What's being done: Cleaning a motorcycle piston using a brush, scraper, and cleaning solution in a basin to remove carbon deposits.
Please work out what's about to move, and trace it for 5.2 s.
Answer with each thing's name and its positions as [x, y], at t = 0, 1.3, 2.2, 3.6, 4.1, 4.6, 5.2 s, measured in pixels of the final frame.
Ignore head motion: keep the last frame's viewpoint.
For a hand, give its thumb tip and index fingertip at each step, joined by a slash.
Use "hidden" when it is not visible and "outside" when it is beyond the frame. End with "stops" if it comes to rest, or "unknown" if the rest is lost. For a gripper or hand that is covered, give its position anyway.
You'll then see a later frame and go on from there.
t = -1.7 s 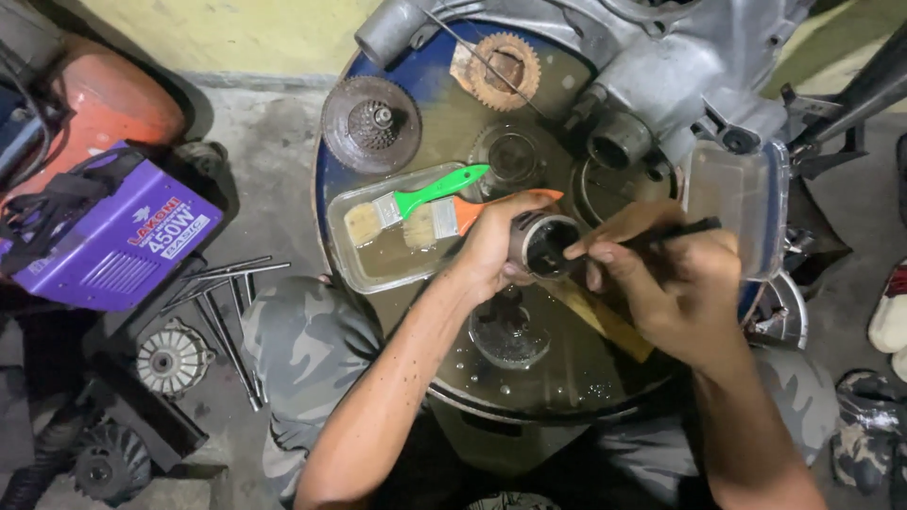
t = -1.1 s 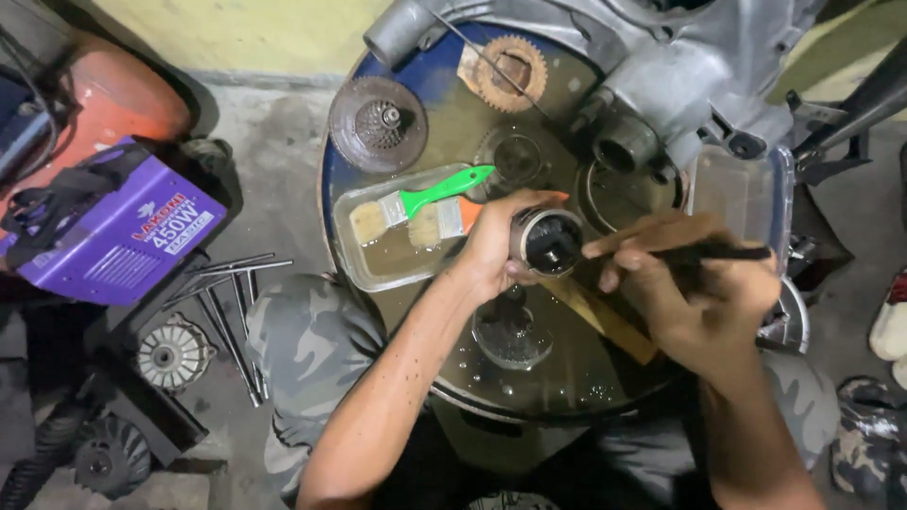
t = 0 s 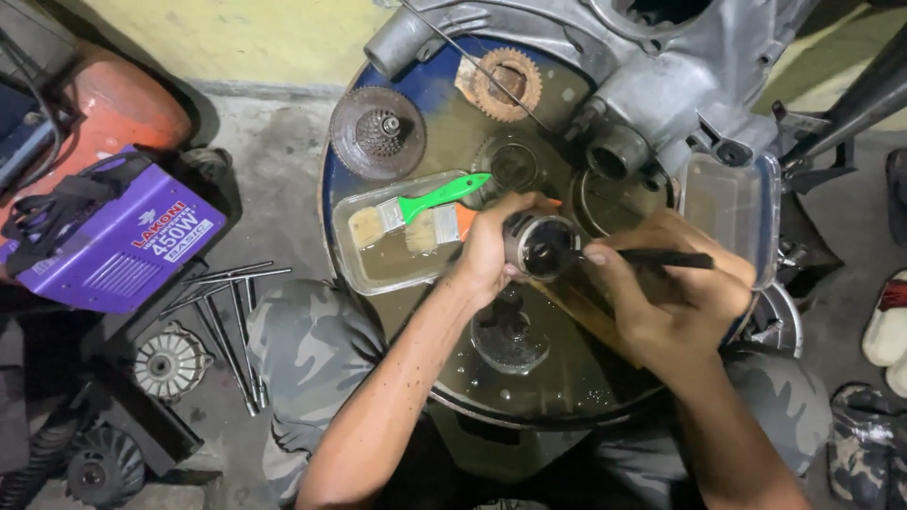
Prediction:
grey metal piston: [541, 244] [544, 230] [540, 245] [522, 235] [526, 251] [532, 253] [518, 241]
thin black brush: [631, 256] [601, 267] [630, 297] [612, 279] [615, 334] [610, 340] [588, 326]
left hand: [534, 193]/[559, 209] [529, 183]/[549, 211] [542, 189]/[561, 208] [511, 188]/[535, 211] [525, 204]/[550, 225] [528, 203]/[555, 227] [499, 191]/[530, 207]
right hand: [584, 240]/[600, 252] [565, 255]/[569, 254] [585, 263]/[583, 268] [581, 278]/[572, 257] [584, 322]/[564, 305] [588, 328]/[566, 308] [561, 286]/[554, 278]

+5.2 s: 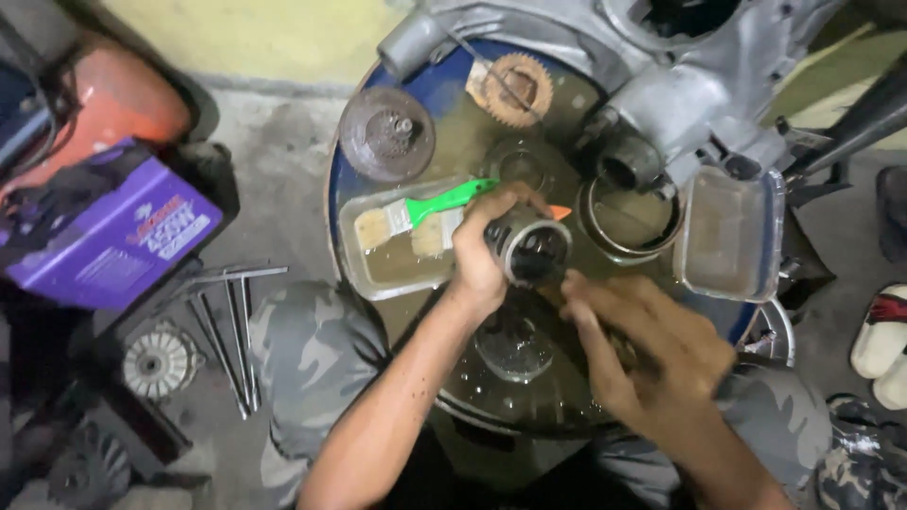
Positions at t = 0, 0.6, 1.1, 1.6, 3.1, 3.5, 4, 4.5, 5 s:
grey metal piston: [530, 246] [538, 249] [540, 254] [523, 239] [510, 210] [511, 218] [528, 230] [527, 247] [493, 165]
thin black brush: [607, 334] [597, 346] [619, 355] [614, 352] [760, 246] [686, 301] [624, 307] [620, 331] [765, 246]
left hand: [514, 195]/[543, 213] [531, 197]/[557, 222] [538, 206]/[557, 232] [514, 192]/[540, 213] [491, 155]/[524, 178] [497, 162]/[538, 193] [513, 172]/[553, 205] [523, 190]/[559, 225] [512, 155]/[503, 144]
right hand: [580, 293]/[572, 285] [585, 331]/[562, 302] [586, 347]/[559, 315] [584, 339]/[557, 307] [724, 244]/[705, 251] [676, 324]/[670, 310] [603, 337]/[604, 317] [572, 321]/[563, 301] [712, 227]/[715, 253]

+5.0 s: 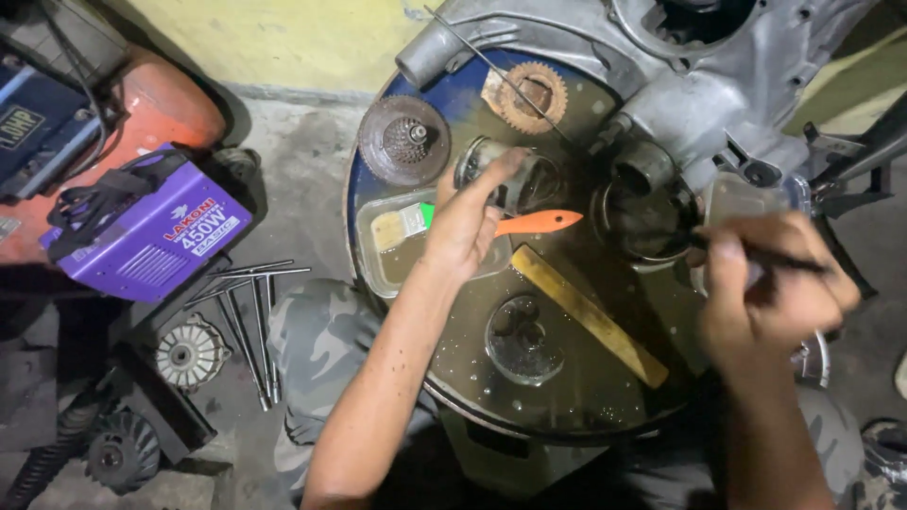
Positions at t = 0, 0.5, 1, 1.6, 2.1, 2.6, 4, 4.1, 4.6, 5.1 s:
grey metal piston: [499, 173] [495, 163] [489, 160] [518, 189] [551, 236] [538, 238] [565, 239] [565, 220] [544, 189] [559, 241]
thin black brush: [737, 248] [632, 257] [600, 306] stops
wooden-handled wire brush: [588, 315] [588, 315] [575, 319] [638, 315] [679, 236] [634, 214] [683, 160] [664, 166] [660, 177] [677, 249]
left hand: [517, 163]/[509, 153] [506, 166]/[467, 140] [503, 154]/[505, 135] [558, 206]/[534, 150] [565, 245]/[562, 203] [553, 254]/[544, 212] [605, 251]/[580, 206] [598, 236]/[569, 187] [549, 187]/[540, 137] [591, 273]/[573, 217]
right hand: [717, 232]/[722, 259] [603, 254]/[632, 239] [559, 320]/[577, 292] [596, 322]/[601, 286] [628, 255]/[633, 221] [595, 243]/[597, 215] [610, 230]/[670, 169] [617, 226]/[657, 178] [664, 210]/[660, 181] [676, 191]/[682, 236]

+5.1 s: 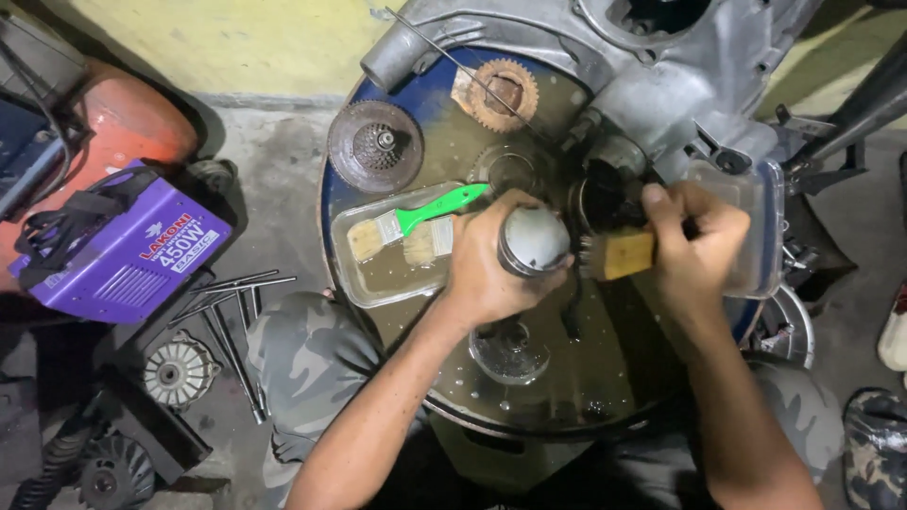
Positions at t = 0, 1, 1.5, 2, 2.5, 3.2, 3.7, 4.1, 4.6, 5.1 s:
grey metal piston: [534, 241] [548, 274] [545, 268] [539, 256] [539, 247] [530, 247] [531, 252] stops
wooden-handled wire brush: [645, 248] [612, 276] [613, 274] [600, 269] [606, 254] [625, 243] [623, 242] [602, 261] [596, 262] [621, 247]
left hand: [568, 271]/[547, 215] [575, 303]/[571, 248] [573, 298]/[570, 240] [561, 293]/[557, 228] [563, 286]/[565, 214] [563, 281]/[557, 226] [564, 282]/[556, 226] [566, 287]/[562, 236] stops
right hand: [649, 183]/[657, 228] [605, 224]/[631, 255] [612, 218]/[633, 248] [606, 217]/[627, 244] [615, 212]/[631, 241] [619, 211]/[629, 236] [622, 207]/[628, 237] [611, 217]/[620, 240] [606, 216]/[621, 242] [619, 214]/[635, 240]

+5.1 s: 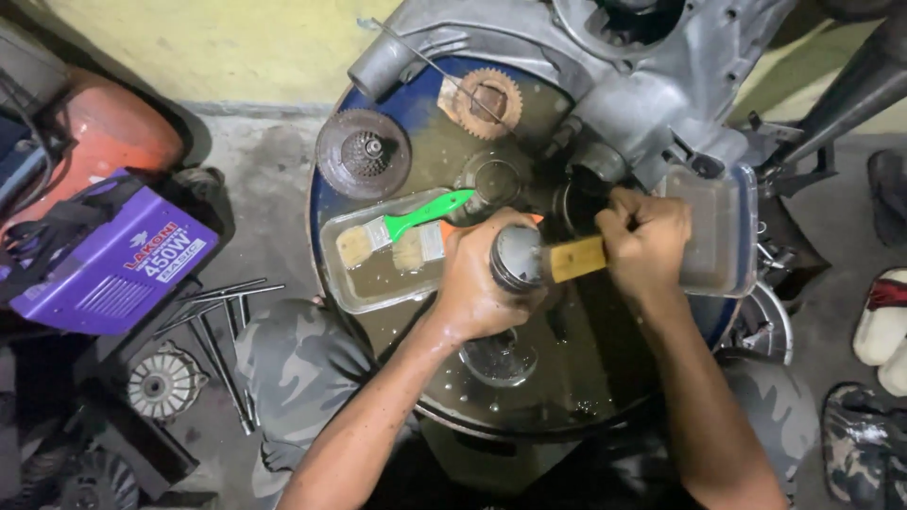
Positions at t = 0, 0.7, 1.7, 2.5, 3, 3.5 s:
grey metal piston: [519, 258] [532, 249] [525, 246] [500, 244] [511, 251] [507, 249]
wooden-handled wire brush: [607, 251] [582, 268] [573, 266] [623, 199] [613, 191] [601, 186]
left hand: [551, 292]/[545, 236] [556, 285]/[552, 236] [549, 287]/[544, 231] [533, 264]/[520, 217] [548, 272]/[533, 227] [526, 269]/[525, 223]
right hand: [605, 219]/[620, 244] [593, 221]/[605, 249] [580, 222]/[596, 252] [638, 209]/[631, 192] [542, 260]/[616, 185] [570, 230]/[618, 180]

